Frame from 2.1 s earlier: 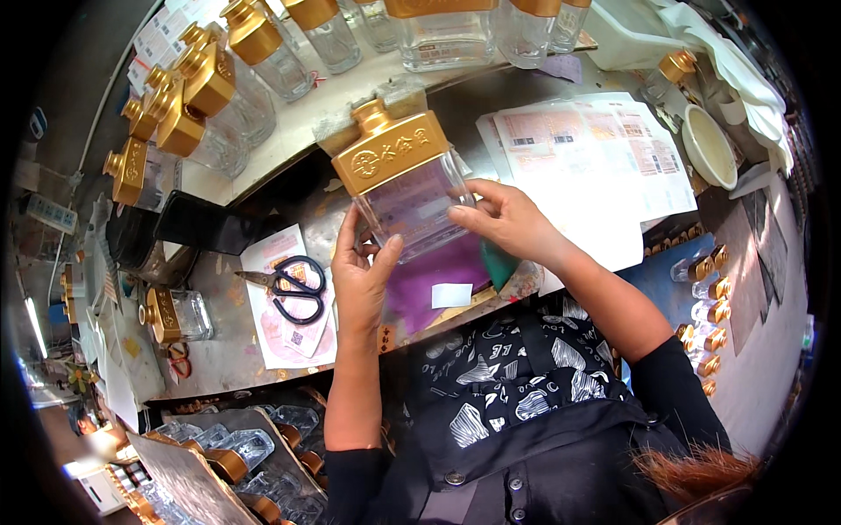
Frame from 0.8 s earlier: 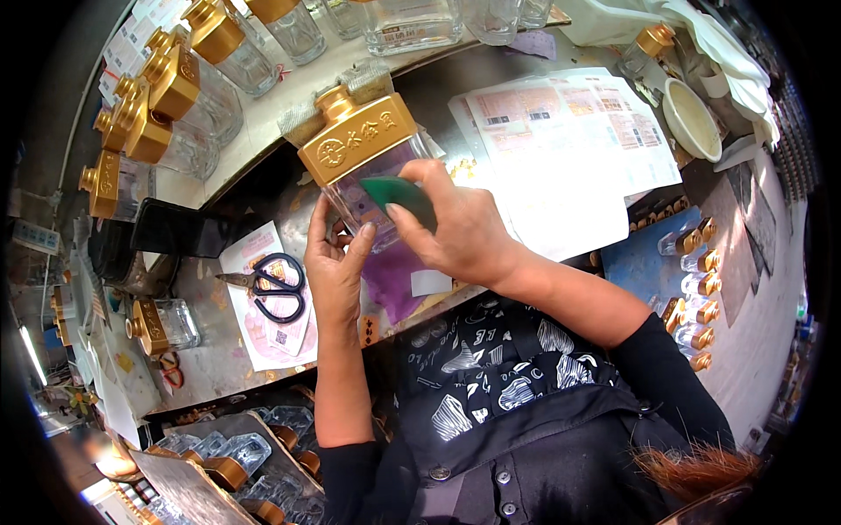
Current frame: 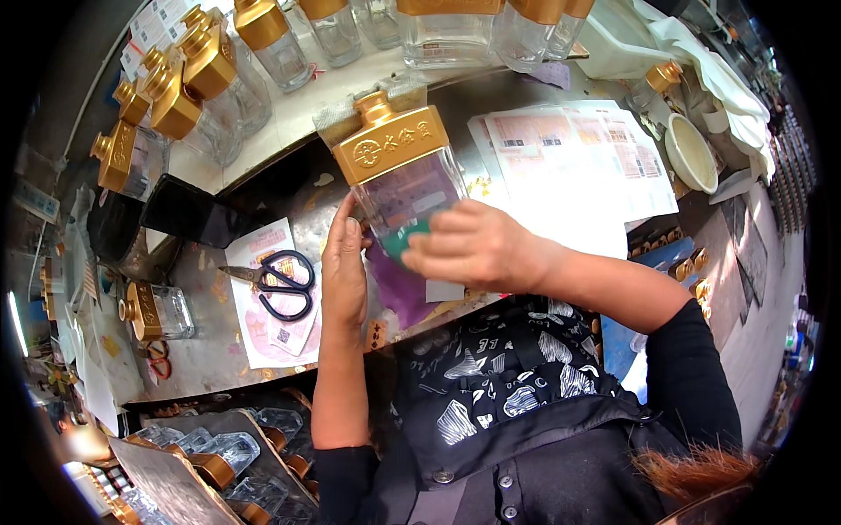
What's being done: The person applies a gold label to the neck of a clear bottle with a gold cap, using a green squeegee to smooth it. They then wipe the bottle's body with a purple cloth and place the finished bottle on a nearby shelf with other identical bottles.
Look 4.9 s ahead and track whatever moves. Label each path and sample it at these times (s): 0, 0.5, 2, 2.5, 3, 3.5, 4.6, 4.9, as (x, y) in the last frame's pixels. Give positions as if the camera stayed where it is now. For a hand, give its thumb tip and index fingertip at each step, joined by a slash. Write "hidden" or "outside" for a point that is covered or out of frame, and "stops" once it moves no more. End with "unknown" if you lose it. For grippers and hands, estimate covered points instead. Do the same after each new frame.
green squeegee: (405, 240) (427, 282) (574, 254) (626, 303) (618, 292) (680, 168) (625, 293) (618, 290)
left hand: (351, 221)/(355, 195) (323, 228)/(343, 200) (290, 235)/(289, 206) (283, 219)/(281, 186) (270, 226)/(270, 194) (282, 216)/(278, 187) (265, 213)/(261, 187) (262, 215)/(256, 186)
right hand: (437, 263)/(417, 254) (460, 283)/(449, 274) (569, 215)/(538, 192) (619, 260)/(618, 249) (612, 244)/(607, 257) (683, 146)/(684, 144) (619, 249)/(620, 244) (612, 249)/(607, 258)

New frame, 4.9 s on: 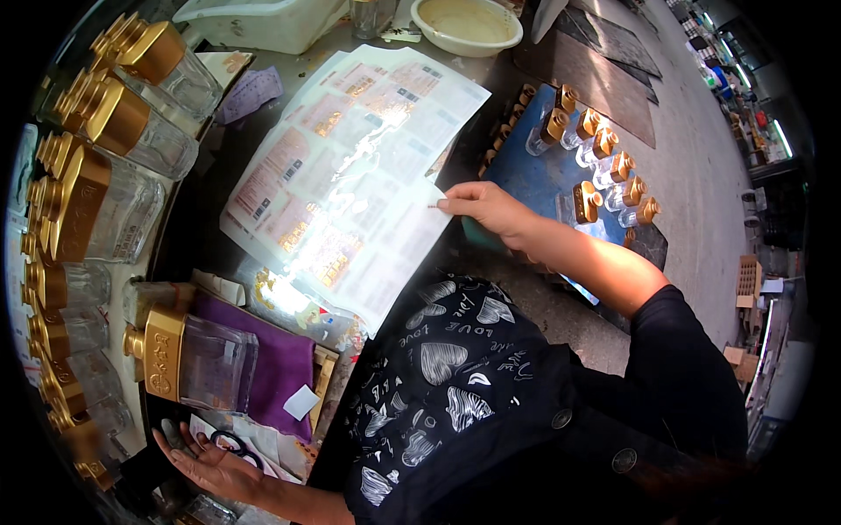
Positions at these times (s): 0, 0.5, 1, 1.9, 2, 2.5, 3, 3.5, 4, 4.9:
clear bottle with gold top: (192, 361) (192, 361) (192, 361) (192, 366) (191, 366) (192, 367) (194, 365) (190, 375) (195, 380) (198, 377)
green squeegee: (480, 234) (507, 189) (183, 347) (197, 307) (193, 284) (224, 325) (186, 290) (196, 283) stops
small gold label: (435, 205) (457, 155) (133, 366) (149, 326) (146, 324) (136, 342) hidden hidden hidden hidden
left hand: (171, 454)/(154, 431) (163, 429)/(143, 412) (128, 363)/(128, 339) (153, 354)/(146, 341) (152, 354)/(146, 340) (151, 351)/(146, 338) (144, 353)/(144, 339) (150, 364)/(143, 343) (161, 368)/(145, 349) (156, 365)/(143, 343)
right hand: (439, 203)/(444, 212) (460, 152)/(463, 158) (135, 367)/(147, 354) (149, 328)/(158, 307) (149, 312)/(162, 281) (162, 342)/(143, 330) (135, 320)/(138, 300) (144, 328)/(157, 307) (160, 342)/(170, 321) (158, 336)/(167, 321)

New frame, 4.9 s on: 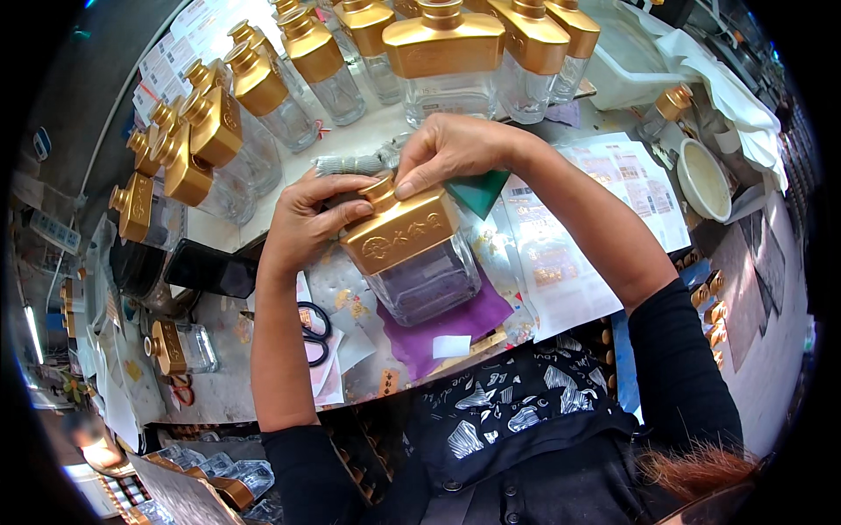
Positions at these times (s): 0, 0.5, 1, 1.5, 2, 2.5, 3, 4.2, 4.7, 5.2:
clear bottle with gold top: (413, 255) (413, 255) (417, 254) (412, 255) (412, 255) (437, 250) (426, 254) (223, 444) (125, 352) (123, 296)
green squeegee: (480, 192) (484, 204) (491, 215) (490, 215) (487, 216) (478, 220) (486, 227) (538, 303) (534, 280) (536, 276)
left hand: (367, 210)/(371, 184) (360, 211)/(368, 182) (372, 207)/(366, 187) (361, 209)/(365, 181) (364, 209)/(365, 181) (409, 243)/(433, 195) (378, 276)/(385, 228) (225, 395)/(192, 364) (121, 309)/(111, 319) (119, 244)/(110, 258)
right hand: (404, 195)/(409, 192) (408, 169)/(409, 184) (413, 167)/(431, 197) (415, 166)/(416, 191) (414, 166)/(414, 191) (417, 160)/(415, 196) (424, 157)/(419, 198) (494, 227)/(456, 241) (496, 214)/(469, 228) (501, 210)/(475, 221)

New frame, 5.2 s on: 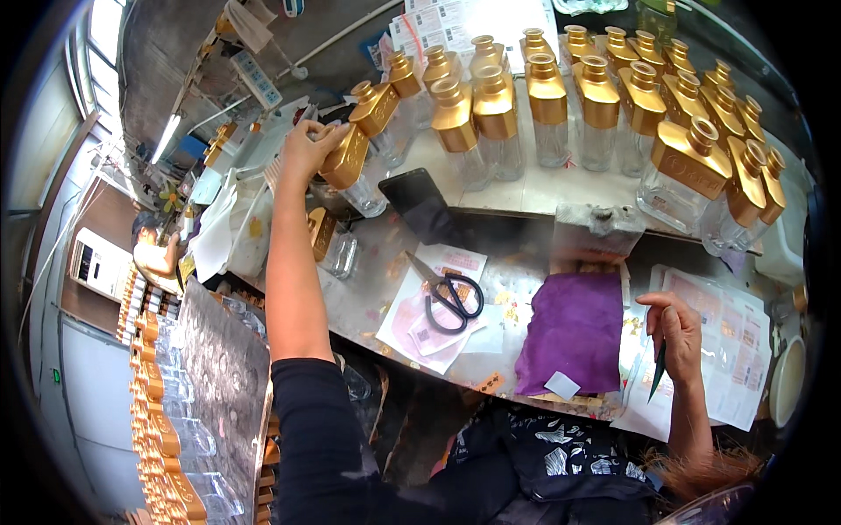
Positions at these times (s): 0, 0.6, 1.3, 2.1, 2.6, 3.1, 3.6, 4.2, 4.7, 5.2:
green squeegee: (657, 369) (660, 379) (579, 407) (559, 413) (558, 414) (557, 412) (584, 400) (597, 404) (613, 426) (609, 405)
clear bottle with gold top: (331, 244) (331, 242) (416, 344) (478, 327) (471, 326) (460, 336) (349, 257) (394, 103) (403, 131) (423, 130)
left hand: (340, 128)/(318, 132) (316, 212)/(308, 205) (338, 268)/(348, 234) (434, 284)/(450, 240) (426, 285)/(443, 241) (420, 280)/(434, 244) (300, 216)/(298, 177) (386, 61)/(374, 59) (414, 88)/(391, 82) (136, 313)/(129, 320)
right hand: (667, 306)/(644, 302) (671, 320)/(649, 317) (542, 366)/(528, 329) (515, 373)/(504, 334) (515, 372)/(505, 333) (517, 367)/(497, 346) (553, 357)/(537, 327) (573, 356)/(557, 327) (609, 369)/(578, 326) (606, 347)/(575, 326)

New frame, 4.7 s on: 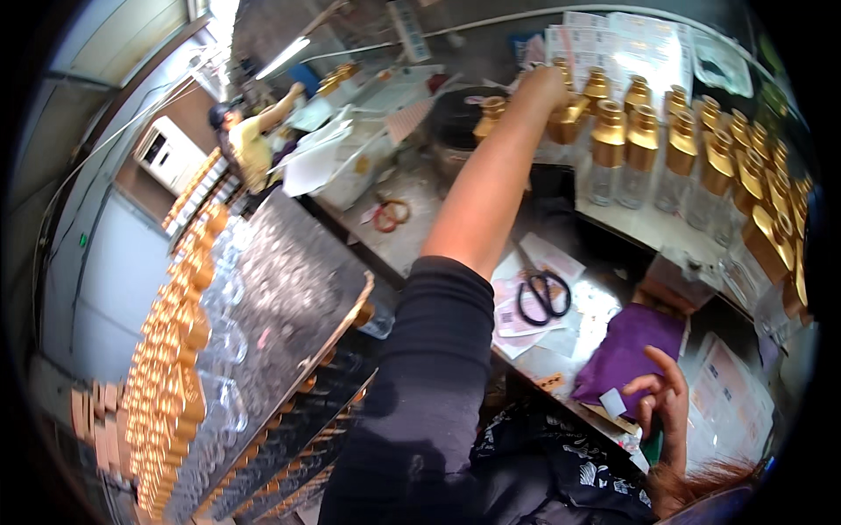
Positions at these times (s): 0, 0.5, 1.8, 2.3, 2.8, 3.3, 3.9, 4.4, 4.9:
green squeegee: (653, 446) (650, 432) (654, 401) (669, 476) outside (678, 512) (627, 445) (661, 427) (660, 416)
clear bottle with gold top: (565, 129) (583, 136) stops
clear bottle with gold top: hidden (237, 215) (674, 321) (664, 309) (661, 307) (672, 327) stops
clear decal with barcode: hidden hidden hidden hidden (700, 500) (705, 457) (667, 345) (661, 348) (657, 347)
left hand: (583, 96)/(563, 82) (223, 192)/(212, 196) (669, 246)/(671, 226) (662, 300)/(655, 285) (661, 299)/(654, 283) (666, 298)/(670, 294) (657, 325)/(660, 294) (652, 350)/(657, 291) (665, 324)/(663, 287)
right hand: (674, 389)/(655, 350) (671, 375)/(649, 352) (668, 348)/(671, 346) (720, 482)/(732, 468) (706, 501)/(688, 510) (717, 459)/(705, 457) (655, 387)/(647, 368) (675, 365)/(693, 353) (679, 349)/(689, 350)

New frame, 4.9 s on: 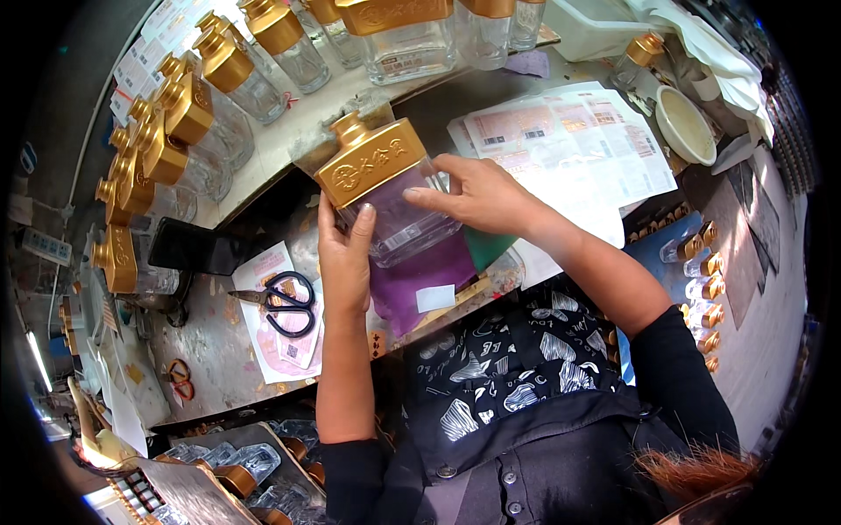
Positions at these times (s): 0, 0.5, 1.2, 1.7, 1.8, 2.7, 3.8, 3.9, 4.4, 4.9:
green squeegee: (486, 249) (491, 246) (488, 257) (484, 262) (483, 262) (486, 263) (400, 223) (388, 219) (361, 209) (366, 210)
clear decal with barcode: (397, 223) (389, 230) (390, 228) (389, 228) (388, 230) (387, 229) hidden hidden (386, 238) (386, 238)
left hand: (370, 208)/(339, 180) (370, 225)/(331, 191) (381, 238)/(334, 203) (370, 232)/(333, 202) (366, 224)/(332, 197) (355, 242)/(331, 216) (380, 247)/(337, 212) (379, 247)/(335, 213) (354, 235)/(335, 211) (327, 249)/(327, 218)
right hand: (413, 200)/(433, 176) (411, 208)/(430, 193) (418, 223)/(432, 194) (414, 225)/(432, 198) (414, 226)/(433, 199) (419, 221)/(431, 196) (404, 234)/(405, 205) (394, 231)/(396, 198) (408, 217)/(388, 207) (411, 220)/(395, 214)

